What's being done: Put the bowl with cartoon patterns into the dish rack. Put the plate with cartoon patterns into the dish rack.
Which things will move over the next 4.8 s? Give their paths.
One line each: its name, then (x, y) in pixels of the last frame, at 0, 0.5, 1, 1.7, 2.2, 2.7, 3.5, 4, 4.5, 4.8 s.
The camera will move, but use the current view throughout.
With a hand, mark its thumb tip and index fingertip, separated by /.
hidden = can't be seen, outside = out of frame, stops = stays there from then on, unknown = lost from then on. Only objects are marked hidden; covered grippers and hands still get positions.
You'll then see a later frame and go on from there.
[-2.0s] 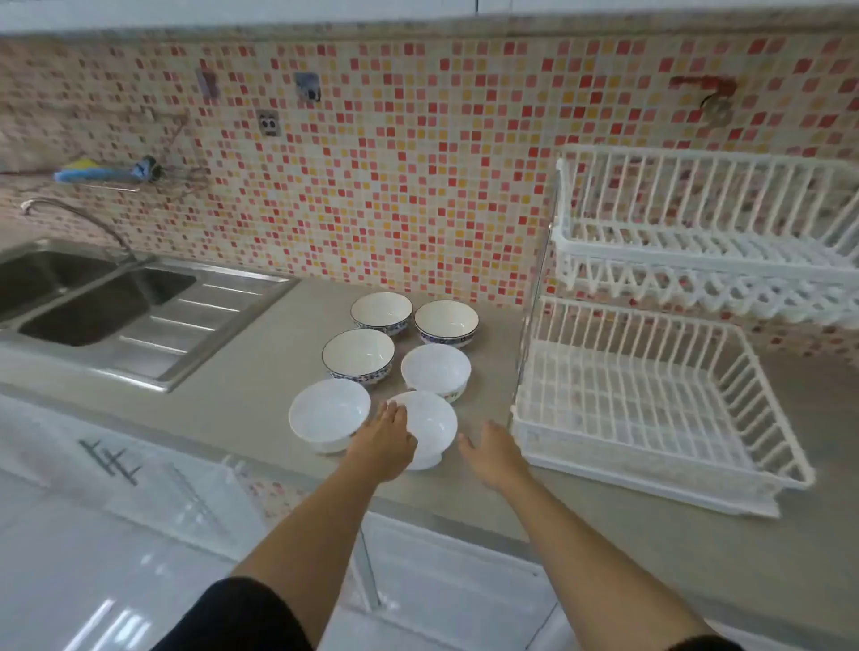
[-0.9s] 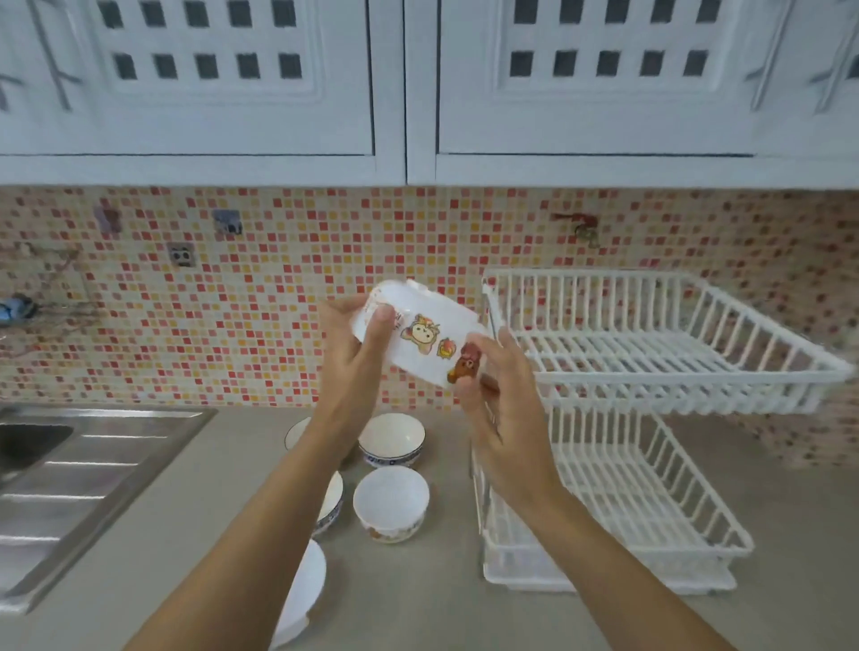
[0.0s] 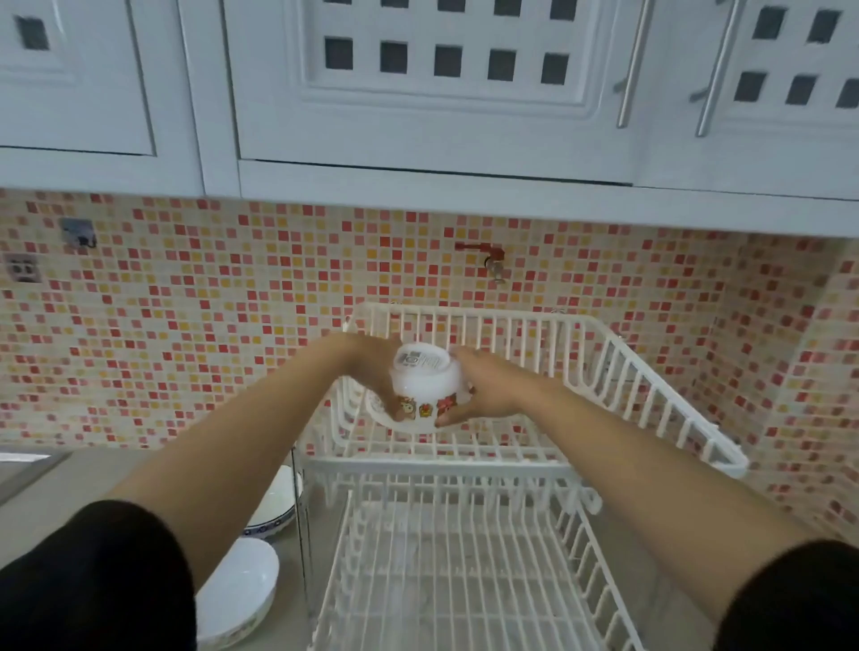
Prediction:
white cartoon bowl: outside outside outside outside (50, 295) (424, 325) (413, 374) stops
left hand: (399, 417)/(409, 363) (351, 367)/(367, 299) (18, 568)/(18, 524) outside (50, 303)/(94, 236) (407, 355)/(406, 287) (391, 376)/(393, 307) (171, 411)/(168, 380) (168, 611)/(163, 591) (196, 596)/(169, 571)
right hand: (433, 424)/(439, 351) (422, 376)/(417, 309) (63, 559)/(123, 510) (84, 639)/(99, 585) (94, 332)/(137, 232) (439, 364)/(458, 289) (429, 396)/(437, 325) (187, 387)/(224, 335) (247, 580)/(290, 573) (274, 622)/(282, 594)

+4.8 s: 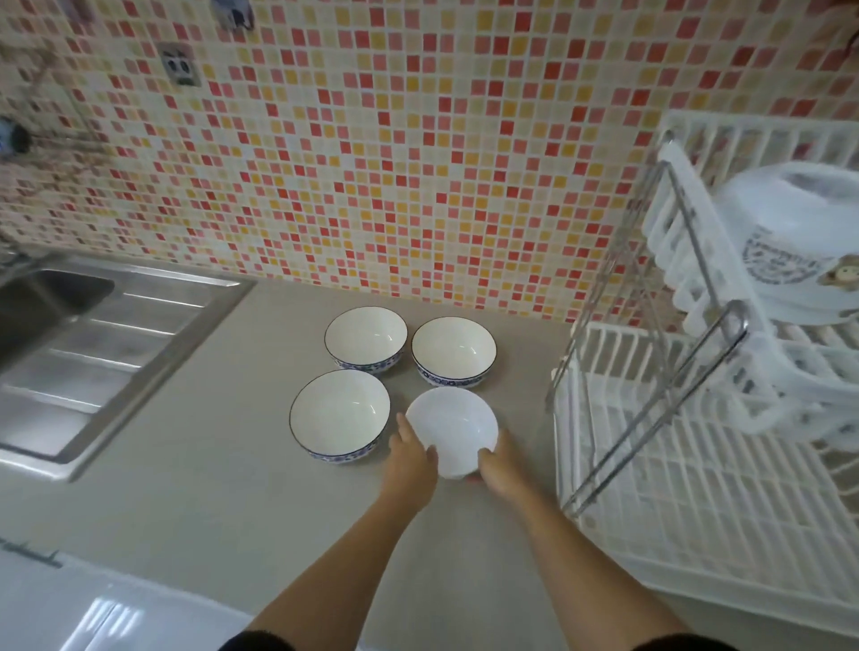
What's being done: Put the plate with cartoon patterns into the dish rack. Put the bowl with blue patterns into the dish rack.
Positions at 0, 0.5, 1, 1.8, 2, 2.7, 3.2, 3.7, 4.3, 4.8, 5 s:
white cartoon bowl: (451, 431) (442, 423) (656, 198) outside outside outside stops
blue floral bowl: (340, 416) (340, 416) (340, 416) (340, 416) (340, 416) (340, 416) (340, 416) (345, 415) (327, 353) hidden hidden
left hand: (434, 441)/(399, 411) (414, 398)/(391, 419) (586, 273)/(520, 133) outside/(858, 183) outside/(825, 240) (591, 183)/(532, 188) (315, 438)/(299, 419) (300, 443)/(285, 424) (236, 325)/(250, 331) unknown
right hand: (482, 462)/(478, 437) (466, 408)/(484, 425) (824, 316)/outside outside outside (715, 276)/(768, 148) (366, 439)/(412, 389) (381, 423)/(391, 418) (408, 306)/(408, 321) unknown

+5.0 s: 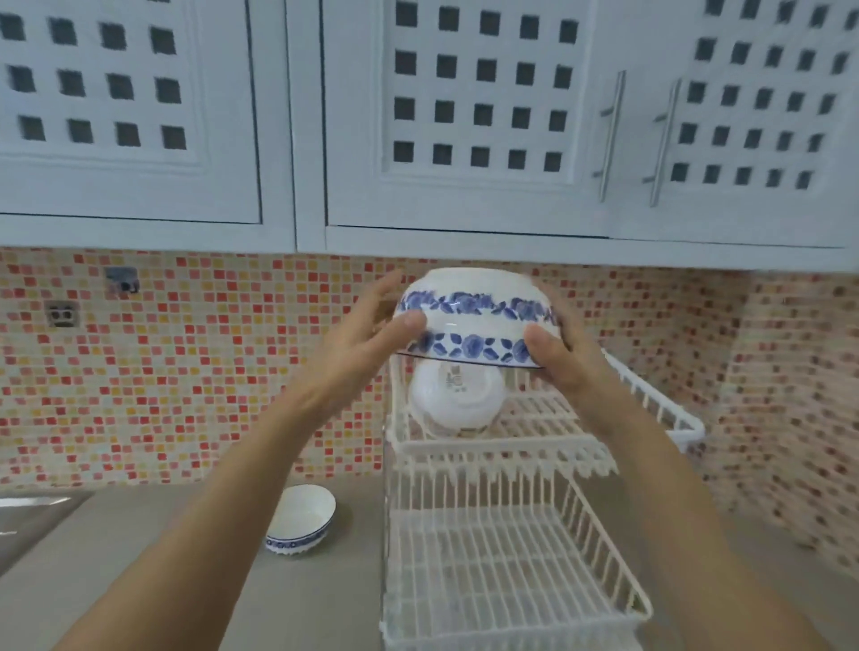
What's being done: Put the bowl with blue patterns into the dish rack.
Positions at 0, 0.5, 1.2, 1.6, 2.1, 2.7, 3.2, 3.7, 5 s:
blue floral bowl: (475, 317) (590, 350) (564, 390) (559, 405) stops
blue geometric-band bowl: (299, 518) (299, 518) (299, 518) (299, 518) (299, 518) (299, 518) (296, 504) (252, 513) (586, 338)
left hand: (439, 320)/(416, 277) (587, 379)/(580, 330) (555, 411)/(543, 344) (453, 326)/(454, 304) (257, 433)/(229, 409) (265, 524)/(262, 534) (277, 517)/(281, 528) (202, 474)/(226, 501) (568, 363)/(557, 313)
right hand: (521, 334)/(515, 285) (603, 386)/(584, 324) (593, 421)/(569, 367) (510, 345)/(500, 307) (277, 425)/(307, 385) (318, 510)/(342, 500) (333, 531)/(341, 525) (299, 529)/(307, 503) (600, 384)/(587, 304)

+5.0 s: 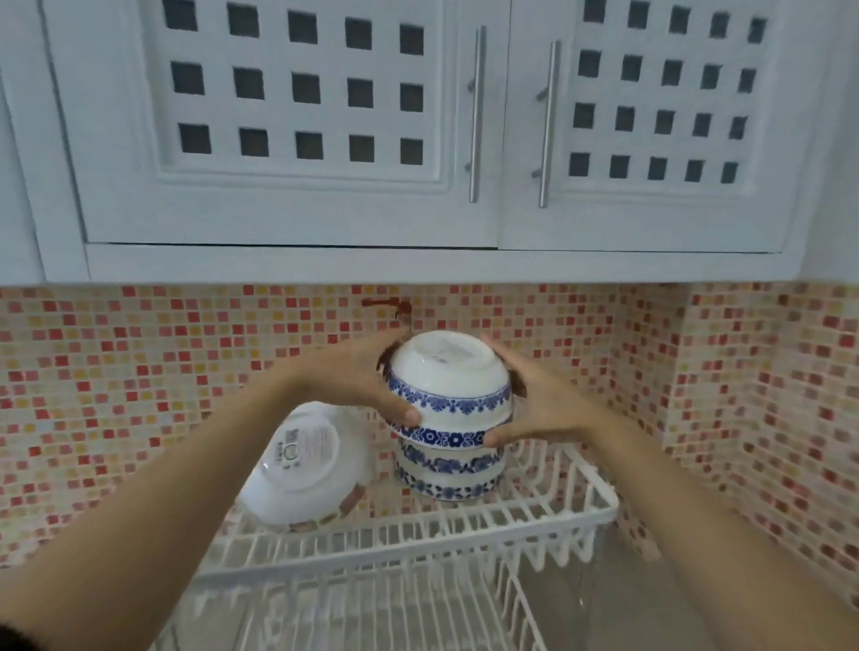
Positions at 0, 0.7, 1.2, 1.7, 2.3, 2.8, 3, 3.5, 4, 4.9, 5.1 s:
blue geometric-band bowl: (448, 389) (457, 431) (445, 444) stops
blue floral bowl: (45, 634) (45, 634) (45, 634) (45, 634) (45, 634) (48, 640) (33, 629) outside outside (450, 352) (474, 354)
left hand: (426, 425)/(433, 349) (438, 462)/(443, 389) (268, 398)/(271, 340) outside outside outside outside outside outside (417, 373)/(392, 314) (457, 370)/(421, 326)
right hand: (474, 450)/(471, 335) (494, 476)/(465, 393) (317, 392)/(340, 331) outside/(13, 467) (15, 600)/(80, 550) (76, 635)/(109, 601) (60, 623)/(89, 584) outside outside (505, 378)/(524, 309) (543, 393)/(537, 302)

